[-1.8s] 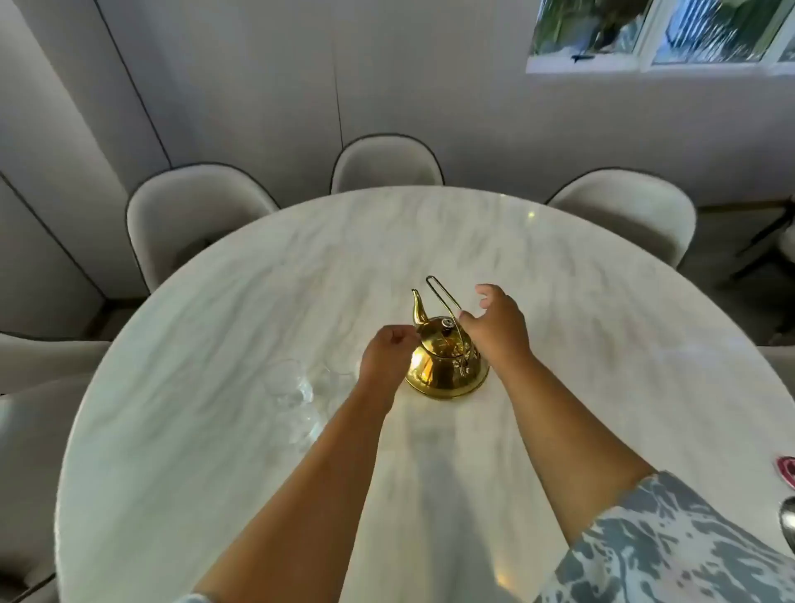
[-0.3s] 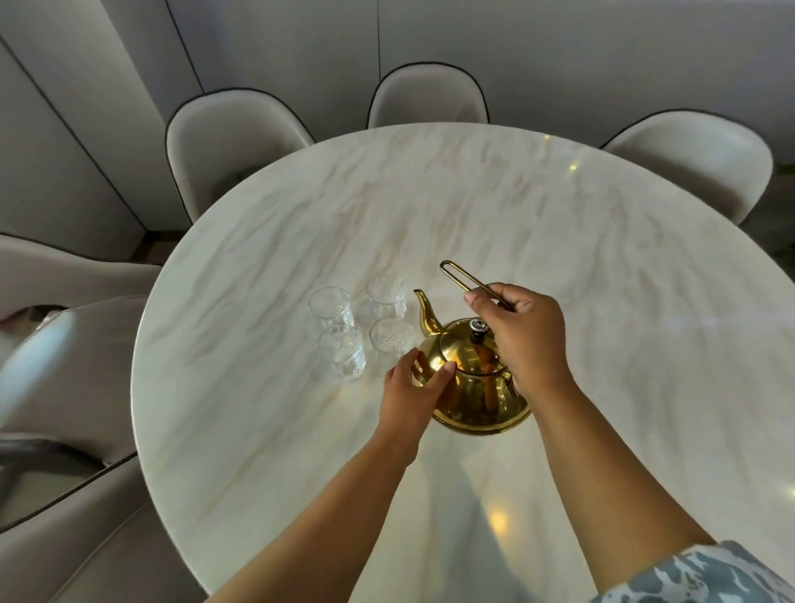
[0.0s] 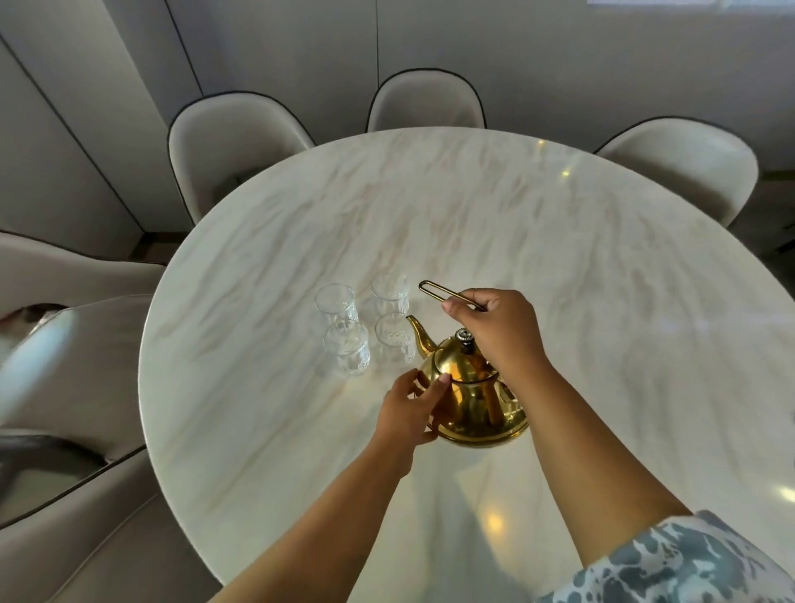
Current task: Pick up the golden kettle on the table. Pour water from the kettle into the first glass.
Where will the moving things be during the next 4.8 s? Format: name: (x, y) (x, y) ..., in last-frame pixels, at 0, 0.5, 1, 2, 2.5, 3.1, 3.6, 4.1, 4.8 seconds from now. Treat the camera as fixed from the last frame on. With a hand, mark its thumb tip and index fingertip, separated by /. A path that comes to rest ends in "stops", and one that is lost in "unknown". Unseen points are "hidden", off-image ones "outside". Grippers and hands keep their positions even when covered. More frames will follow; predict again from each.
golden kettle: (472, 390) (464, 395) (467, 393) (472, 391) (473, 391) (472, 387) (472, 386) (468, 404) (476, 343)
left hand: (447, 371)/(426, 368) (439, 377)/(424, 383) (443, 372)/(430, 386) (449, 370)/(441, 389) (448, 372)/(441, 390) (447, 367)/(440, 388) (448, 366)/(441, 387) (445, 382)/(428, 391) (449, 330)/(425, 330)
right hand: (446, 292)/(453, 291) (421, 293)/(430, 302) (416, 289)/(429, 298) (418, 286)/(436, 294) (417, 286)/(437, 294) (416, 283)/(436, 293) (413, 283)/(435, 289) (430, 299)/(441, 313) (449, 240)/(453, 242)

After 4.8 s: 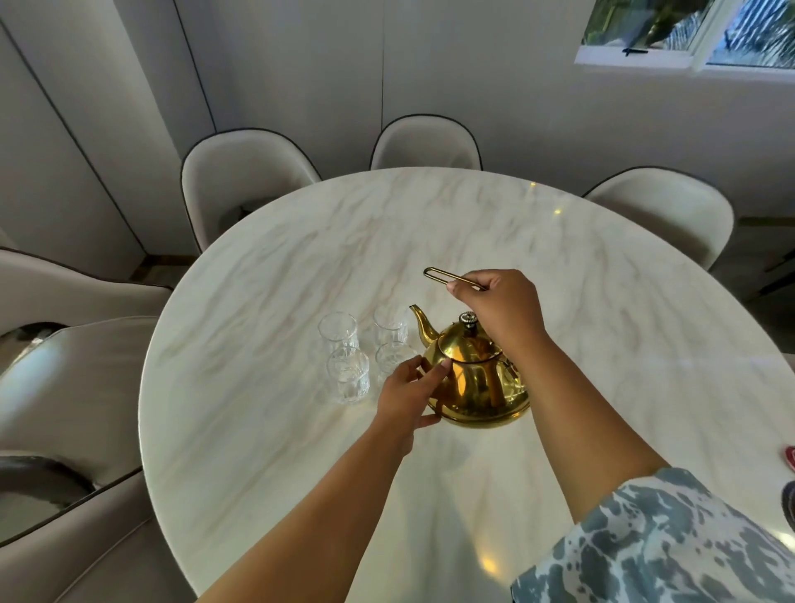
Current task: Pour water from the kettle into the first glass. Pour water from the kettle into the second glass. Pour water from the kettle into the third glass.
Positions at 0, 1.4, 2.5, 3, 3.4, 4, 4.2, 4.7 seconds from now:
golden kettle: (475, 374) (462, 337) (464, 339) (465, 340) (467, 343) (469, 363) (461, 368) (412, 409)
left hand: (449, 361)/(426, 360) (441, 329)/(445, 345) (441, 330)/(441, 351) (443, 331)/(440, 352) (444, 334)/(439, 354) (442, 350)/(421, 356) (431, 354)/(410, 358) (374, 391)/(369, 407)
right hand: (451, 277)/(454, 279) (409, 264)/(427, 273) (411, 266)/(436, 268) (414, 266)/(436, 269) (413, 265)/(431, 273) (447, 268)/(452, 279) (434, 268)/(440, 273) (378, 308)/(380, 300)

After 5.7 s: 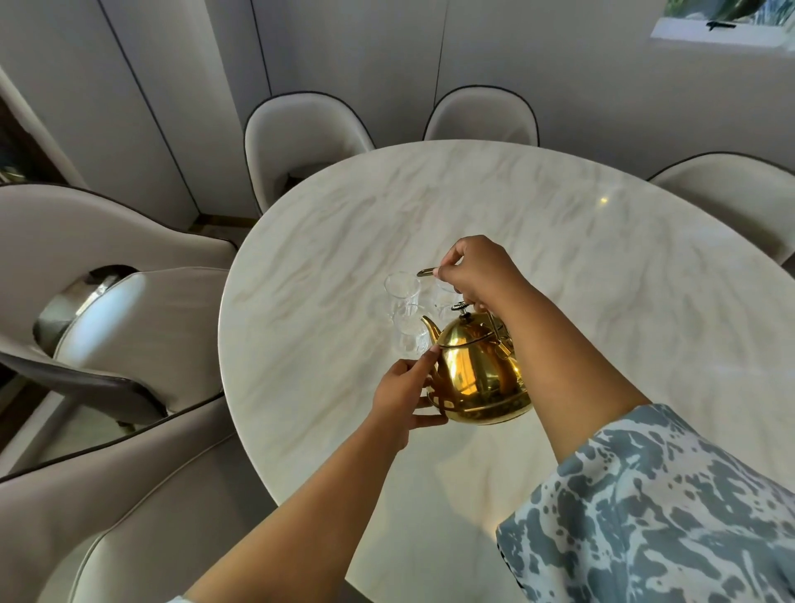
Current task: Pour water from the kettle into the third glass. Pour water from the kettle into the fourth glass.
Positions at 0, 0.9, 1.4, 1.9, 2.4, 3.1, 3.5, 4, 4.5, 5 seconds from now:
golden kettle: (478, 368) (480, 369) (482, 369) (482, 369) (483, 372) (492, 363) (491, 308) (476, 291) (474, 290) (478, 296)
left hand: (438, 347)/(436, 368) (440, 346)/(436, 366) (442, 345)/(440, 366) (443, 344)/(440, 366) (446, 347)/(441, 369) (453, 341)/(442, 357) (454, 293)/(441, 309) (441, 282)/(439, 300) (439, 282)/(437, 302) (445, 290)/(443, 308)
right hand: (436, 268)/(441, 267) (436, 264)/(443, 265) (439, 263)/(446, 264) (439, 264)/(447, 266) (442, 266)/(448, 266) (469, 260)/(472, 258) (463, 208)/(464, 205) (433, 205)/(434, 209) (426, 207)/(428, 211) (429, 212)/(433, 217)

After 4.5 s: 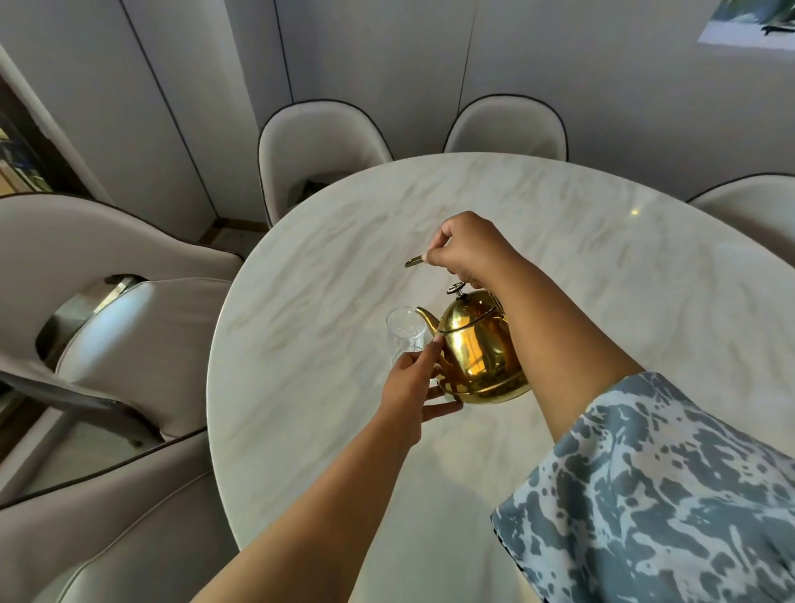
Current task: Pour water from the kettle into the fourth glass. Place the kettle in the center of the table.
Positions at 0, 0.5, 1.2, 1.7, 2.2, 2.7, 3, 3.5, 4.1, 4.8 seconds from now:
golden kettle: (481, 348) (485, 356) (489, 355) (491, 355) (491, 354) (491, 352) (491, 357) (498, 375) (568, 368) (602, 360)
left hand: (441, 337)/(439, 354) (447, 346)/(446, 362) (450, 344)/(448, 361) (452, 344)/(449, 361) (453, 344)/(453, 362) (452, 343)/(450, 359) (452, 345)/(449, 363) (461, 358)/(448, 366) (511, 351)/(496, 337) (572, 357)/(543, 336)
right hand: (429, 252)/(432, 254) (433, 259)/(438, 262) (434, 256)/(440, 259) (434, 257)/(442, 257) (436, 259)/(447, 262) (433, 258)/(446, 259) (437, 261)/(448, 262) (473, 270)/(478, 266) (592, 255)/(585, 270) (624, 294)/(622, 312)

